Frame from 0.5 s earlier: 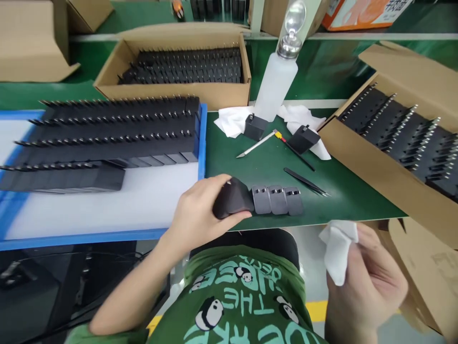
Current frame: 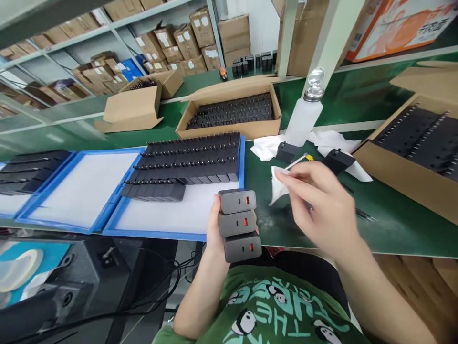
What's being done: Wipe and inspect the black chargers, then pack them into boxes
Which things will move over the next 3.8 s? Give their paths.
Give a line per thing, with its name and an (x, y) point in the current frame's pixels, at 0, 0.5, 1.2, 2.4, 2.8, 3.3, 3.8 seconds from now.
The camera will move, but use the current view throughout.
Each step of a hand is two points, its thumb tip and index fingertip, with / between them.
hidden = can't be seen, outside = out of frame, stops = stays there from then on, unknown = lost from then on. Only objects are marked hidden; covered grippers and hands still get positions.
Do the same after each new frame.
white wiping cloth: (279, 184) (261, 206) (281, 206) (282, 197) stops
bunch of three black chargers: (240, 226) (226, 228) (222, 229) (420, 216) hidden hidden outside
left hand: (221, 193)/(248, 202) (206, 195)/(235, 204) (201, 196)/(229, 208) unknown
right hand: (275, 198)/(255, 196) (255, 228)/(239, 225) (295, 209)/(272, 202) (394, 234)/(430, 178) unknown

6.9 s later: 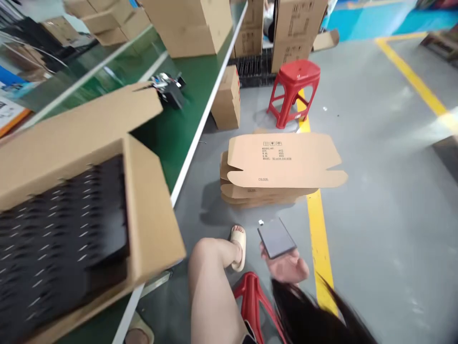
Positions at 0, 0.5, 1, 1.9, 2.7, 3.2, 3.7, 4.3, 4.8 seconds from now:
single black charger: (276, 238) outside hidden hidden hidden hidden hidden outside hidden

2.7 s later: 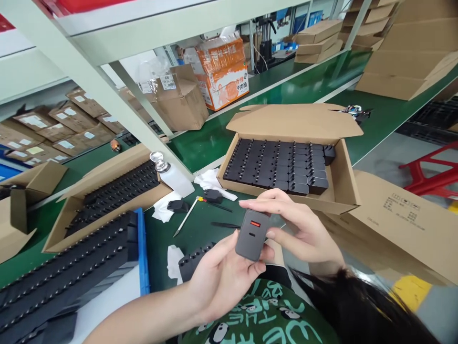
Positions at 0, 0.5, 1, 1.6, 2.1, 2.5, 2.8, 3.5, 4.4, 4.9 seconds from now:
bunch of three black chargers: (195, 261) (195, 261) (195, 261) (195, 261) (195, 261) (193, 262) (195, 262) (191, 259) (204, 254) (205, 259)
single black charger: (253, 234) (266, 229) (272, 225) (337, 164) hidden hidden hidden hidden hidden hidden
left hand: (242, 229)/(263, 231) (253, 227)/(269, 224) (260, 224)/(270, 223) (165, 257)/(150, 235) (199, 294)/(180, 253) (201, 283)/(186, 249) (199, 275)/(195, 250) (197, 282)/(182, 248) (157, 322)/(144, 301) (234, 307)/(212, 259)
right hand: (268, 230)/(251, 205) (273, 269)/(264, 200) (273, 255)/(265, 204) (330, 170)/(331, 157) unknown

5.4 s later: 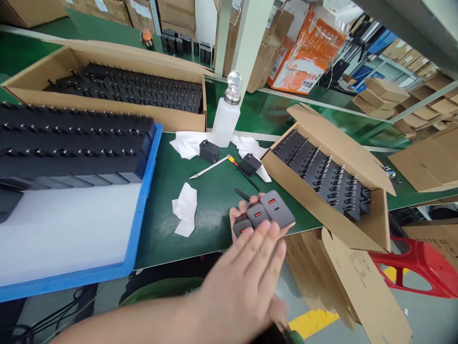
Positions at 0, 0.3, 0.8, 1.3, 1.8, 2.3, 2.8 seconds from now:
bunch of three black chargers: (263, 217) (276, 222) (394, 243) (383, 216) (371, 213) (360, 207) (363, 209)
left hand: (287, 290)/(281, 249) (264, 268)/(262, 222) (391, 267)/(399, 227) (385, 227)/(374, 212) (376, 224)/(362, 212) (369, 213)/(364, 206) (374, 217)/(359, 207)
right hand: (275, 224)/(257, 189) (301, 235)/(267, 195) (376, 258)/(388, 225) (383, 210)/(386, 205) (383, 205)/(390, 208) (360, 204)/(363, 201) (359, 214)/(360, 211)

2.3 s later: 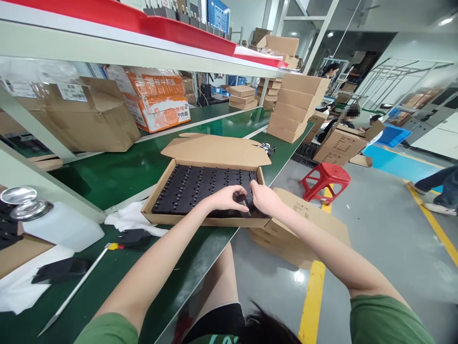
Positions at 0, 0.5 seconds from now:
right hand: (246, 196)/(249, 191) (248, 205)/(250, 200)

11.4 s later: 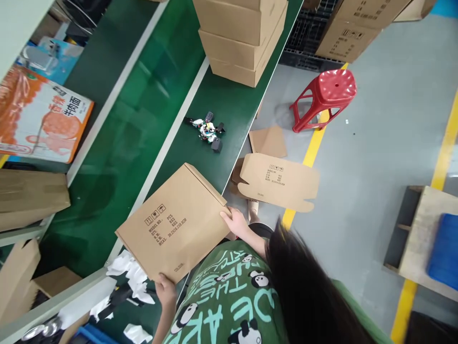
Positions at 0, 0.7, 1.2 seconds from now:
left hand: (170, 266)/(164, 266) (167, 264)/(162, 264) (137, 286)/(142, 286)

